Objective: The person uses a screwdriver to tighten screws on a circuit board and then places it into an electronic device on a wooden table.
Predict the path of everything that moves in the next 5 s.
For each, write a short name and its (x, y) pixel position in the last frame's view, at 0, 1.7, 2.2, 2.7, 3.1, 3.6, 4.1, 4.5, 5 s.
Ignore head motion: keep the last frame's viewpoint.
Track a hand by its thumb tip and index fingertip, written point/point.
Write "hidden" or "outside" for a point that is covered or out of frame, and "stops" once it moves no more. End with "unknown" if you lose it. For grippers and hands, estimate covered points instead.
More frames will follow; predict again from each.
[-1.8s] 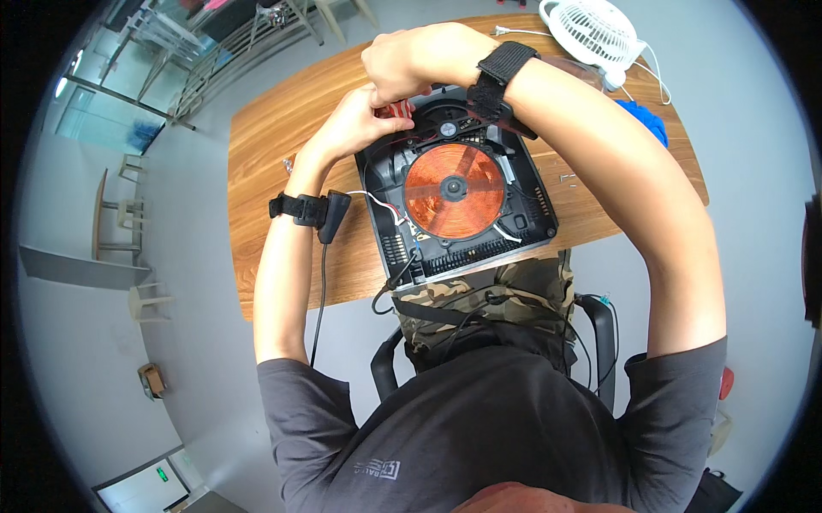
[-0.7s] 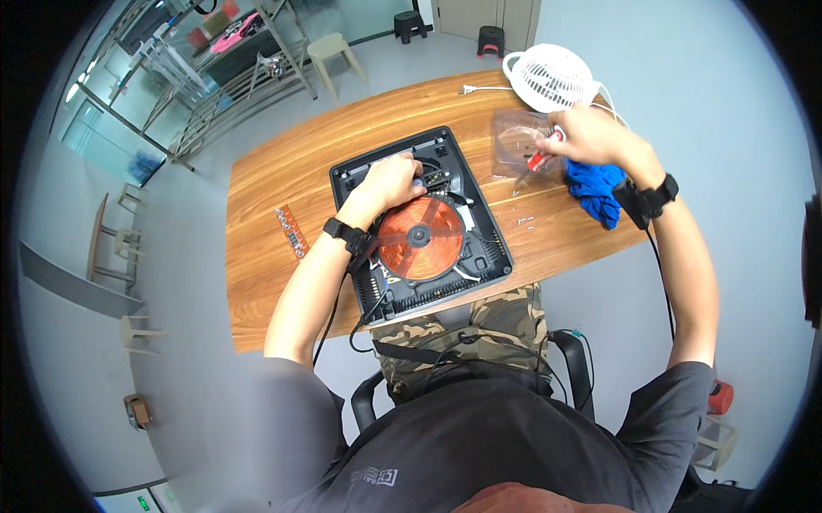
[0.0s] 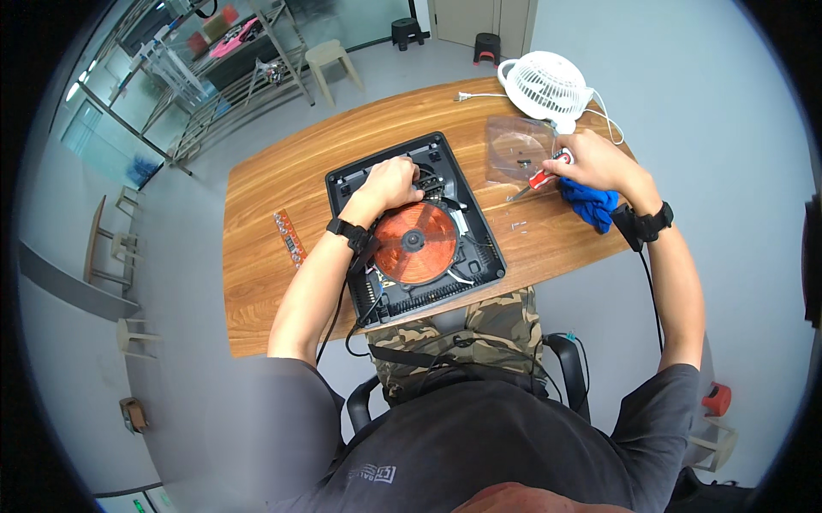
red and white flag-pattern screwdriver: (542, 176) (529, 168) (501, 194) (516, 200) (533, 193) (560, 189) (566, 193) (570, 199) (570, 204)
left hand: (419, 195)/(412, 182) (328, 207)/(323, 207) (385, 232)/(382, 225) (412, 242)/(415, 223) (432, 230)/(434, 220) (438, 216)/(437, 213) (467, 200)/(466, 194) (482, 206)/(481, 201) (485, 207)/(486, 202)
right hand: (547, 163)/(564, 156) (542, 176)/(551, 157) (515, 201)/(524, 181) (527, 208)/(539, 190) (544, 201)/(558, 186) (569, 197)/(585, 186) (574, 204)/(583, 186) (578, 208)/(585, 189) (581, 211)/(588, 196)

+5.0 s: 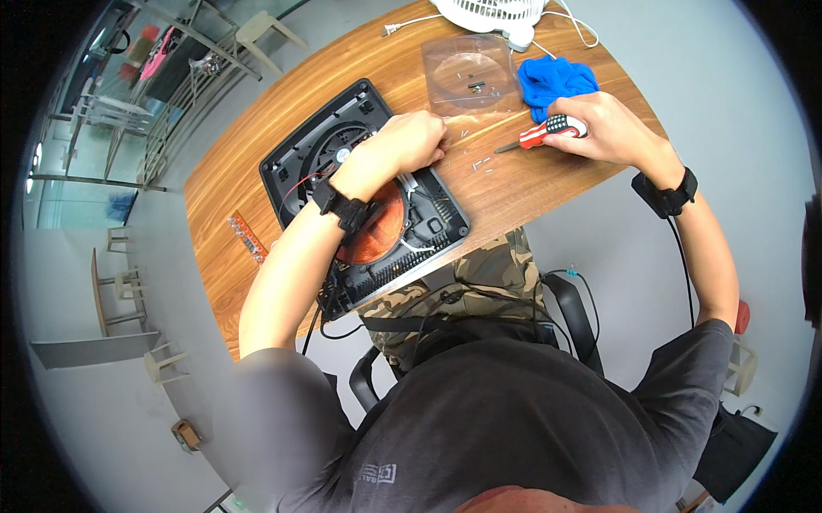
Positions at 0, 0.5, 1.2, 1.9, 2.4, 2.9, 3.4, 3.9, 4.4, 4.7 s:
red and white flag-pattern screwdriver: (538, 135) (543, 138) (541, 137) (529, 127) (525, 127) (524, 126) (521, 127) (522, 129) (475, 95) (367, 122)
small silver screw: (464, 150) hidden hidden hidden hidden hidden hidden hidden hidden (359, 173)
left hand: (437, 153)/(438, 146) (461, 152)/(457, 150) (468, 147)/(462, 149) (441, 138)/(438, 138) (450, 140)/(447, 138) (453, 137)/(450, 133) (472, 128)/(468, 133) (471, 121)/(466, 118) (376, 147)/(372, 139) (368, 176)/(362, 170)
right hand: (553, 142)/(560, 121) (557, 146)/(560, 123) (553, 146)/(560, 122) (536, 132)/(555, 112) (530, 133)/(545, 110) (529, 130)/(543, 108) (524, 130)/(538, 108) (522, 131)/(537, 108) (475, 89)/(493, 64) (367, 121)/(385, 86)

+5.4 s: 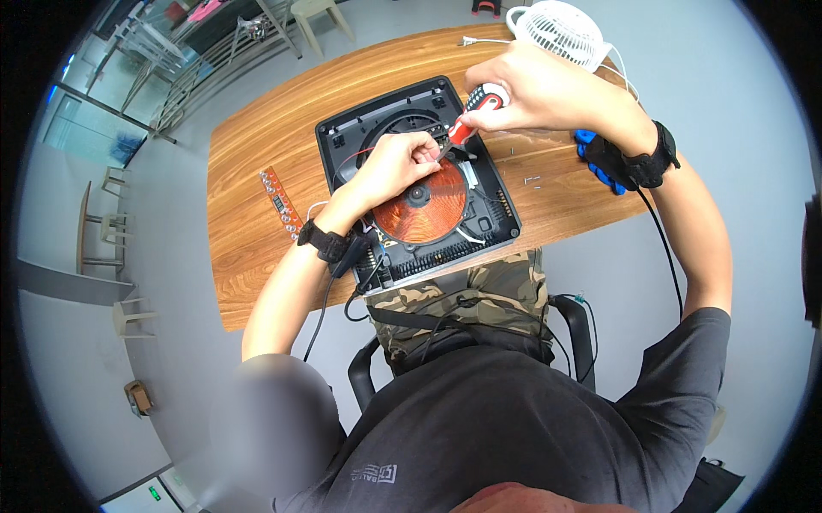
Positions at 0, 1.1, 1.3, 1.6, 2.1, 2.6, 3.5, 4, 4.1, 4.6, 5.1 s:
red and white flag-pattern screwdriver: (466, 124) (479, 110) (477, 114) (470, 111) (465, 111) (462, 115) (455, 119) (454, 119) (454, 120) (445, 120) (446, 122)
small silver screw: (438, 159) (453, 145) (452, 147) (448, 142) (446, 143) (446, 149) stops
left hand: (437, 168)/(432, 160) (431, 169)/(435, 146) (431, 177)/(432, 155) (433, 177)/(434, 156) (434, 177)/(434, 156) (435, 177)/(435, 157) (436, 178)/(436, 156) (436, 177)/(436, 155) (437, 177)/(436, 155) (437, 176)/(434, 156) (449, 141)/(447, 121)
right hand: (471, 119)/(484, 96) (473, 100)/(500, 87) (473, 105)/(498, 91) (467, 103)/(494, 90) (465, 105)/(494, 93) (454, 111)/(472, 92) (447, 113)/(465, 92) (445, 114)/(465, 92) (445, 115)/(465, 92) (431, 117)/(462, 90) (419, 107)/(465, 96)

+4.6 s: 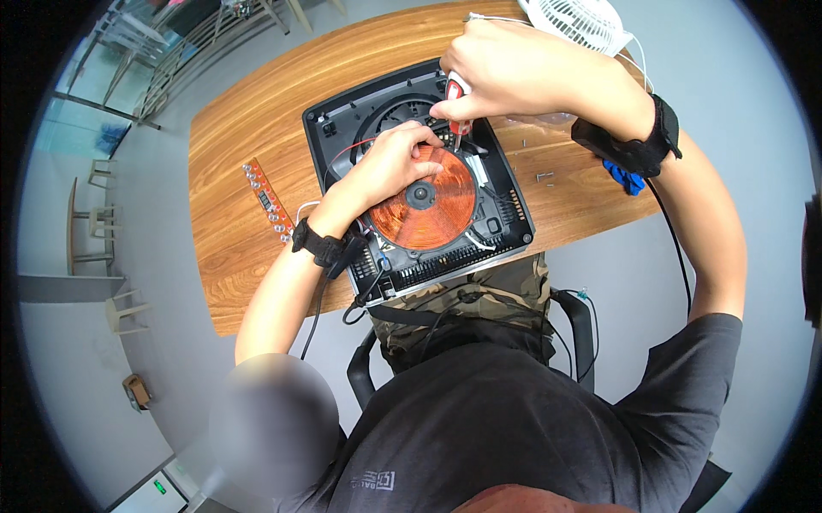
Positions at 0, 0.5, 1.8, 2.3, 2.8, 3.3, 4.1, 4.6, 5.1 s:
red and white flag-pattern screwdriver: (459, 113) (457, 113) (453, 97) (461, 99) (458, 100) (462, 101) (460, 94) (449, 101) (461, 106)
left hand: (441, 170)/(439, 147) (459, 134)/(457, 111) (462, 120)/(443, 109) (473, 121)/(433, 111) (466, 123)/(440, 112) (469, 120)/(447, 113) (476, 117)/(460, 103) (461, 120)/(433, 116) (472, 124)/(453, 115)
right hand: (443, 110)/(479, 78) (429, 98)/(482, 85) (445, 86)/(450, 60) (450, 100)/(476, 70) (453, 102)/(452, 75) (462, 102)/(467, 76) (454, 92)/(466, 69) (445, 101)/(448, 64) (444, 96)/(474, 72)

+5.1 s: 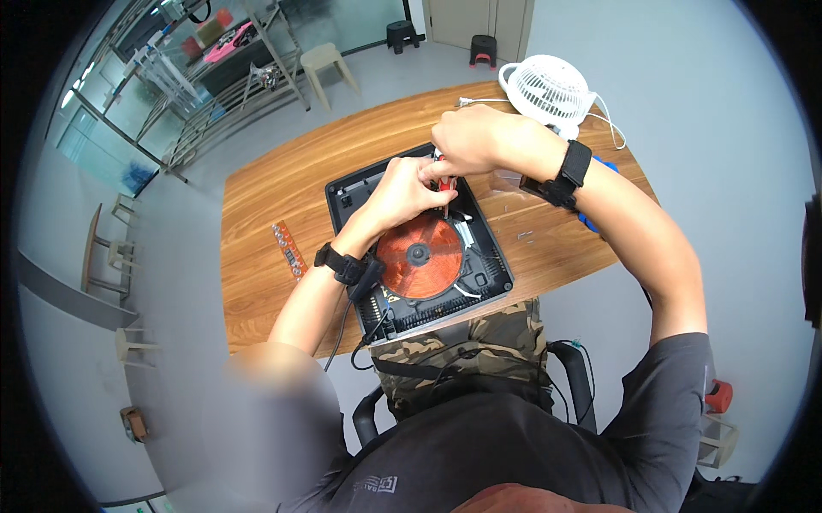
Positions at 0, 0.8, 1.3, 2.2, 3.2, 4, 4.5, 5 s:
red and white flag-pattern screwdriver: (446, 181) (442, 179) (444, 181) (441, 177) (435, 180) (522, 166) stops
left hand: (455, 195)/(441, 189) (449, 193)/(437, 184) (453, 198)/(439, 186) (451, 196)/(435, 188) (445, 202)/(432, 188) (421, 217)/(426, 211) (413, 212)/(424, 208) (412, 212)/(421, 208)
right hand: (431, 174)/(454, 153) (432, 174)/(441, 149) (428, 175)/(455, 157) (438, 180)/(433, 150) (434, 179)/(433, 152) (521, 157)/(529, 135) stops

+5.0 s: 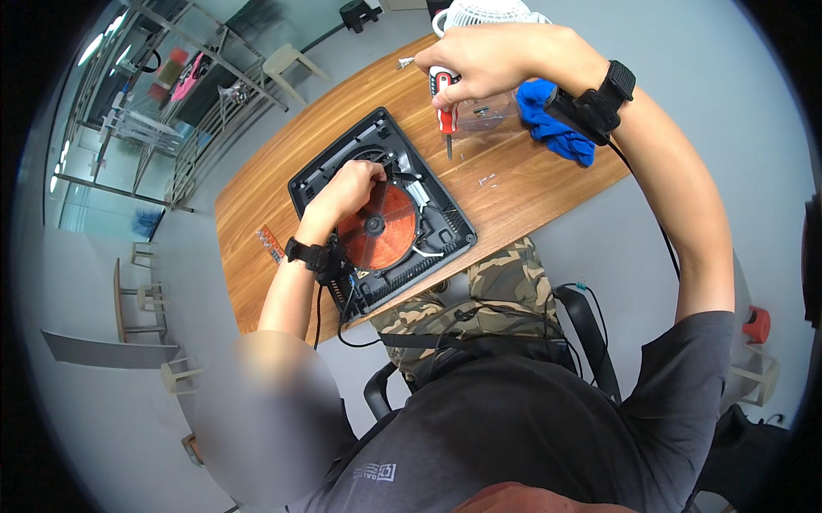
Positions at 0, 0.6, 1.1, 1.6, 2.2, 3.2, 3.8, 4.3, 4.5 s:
red and white flag-pattern screwdriver: (444, 112) (492, 115) (511, 125) (514, 131) (389, 177) (341, 241) (345, 242) (342, 236) (340, 243)
small silver screw: (460, 156) (460, 156) hidden hidden hidden (381, 264) stops
left hand: (371, 185)/(380, 178) (439, 155)/(437, 150) (454, 150)/(453, 149) (458, 156)/(457, 153) (372, 238)/(371, 233) (378, 266)/(377, 260) (379, 265)/(381, 256) (377, 265)/(376, 261) (380, 267)/(378, 263)
right hand: (436, 102)/(447, 77) (485, 105)/(489, 82) (508, 114)/(508, 91) (510, 121)/(513, 95) (389, 176)/(388, 141) (339, 244)/(338, 207) (341, 246)/(338, 212) (333, 238)/(339, 200) (331, 248)/(332, 210)

